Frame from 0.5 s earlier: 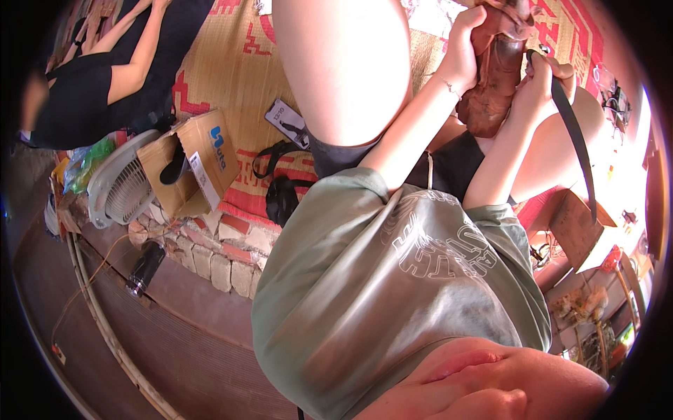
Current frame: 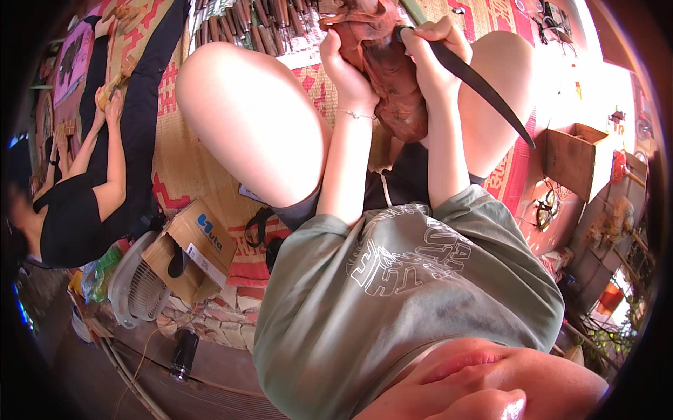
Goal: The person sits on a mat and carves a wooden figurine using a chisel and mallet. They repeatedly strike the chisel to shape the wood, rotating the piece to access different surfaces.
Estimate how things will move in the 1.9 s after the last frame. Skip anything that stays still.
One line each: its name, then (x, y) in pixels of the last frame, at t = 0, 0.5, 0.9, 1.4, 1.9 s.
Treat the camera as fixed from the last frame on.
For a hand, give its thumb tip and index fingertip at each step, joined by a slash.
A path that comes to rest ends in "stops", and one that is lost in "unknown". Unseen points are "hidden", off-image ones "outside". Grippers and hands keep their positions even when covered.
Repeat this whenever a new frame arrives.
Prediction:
reddish-brown wooden figurine: (385, 65) (374, 60) (374, 47) (357, 68) (356, 70)
long black blade-like tool: (478, 83) (492, 79) (440, 48) (410, 40) (415, 40)
left hand: (321, 32)/(355, 2) (343, 25)/(344, 15) (391, 63)/(356, 35) (283, 47)/(281, 40) (271, 191)/(269, 195)
right hand: (404, 31)/(423, 42) (426, 26)/(434, 37) (390, 2)/(391, 4) (359, 7)/(364, 8) (360, 6)/(366, 7)

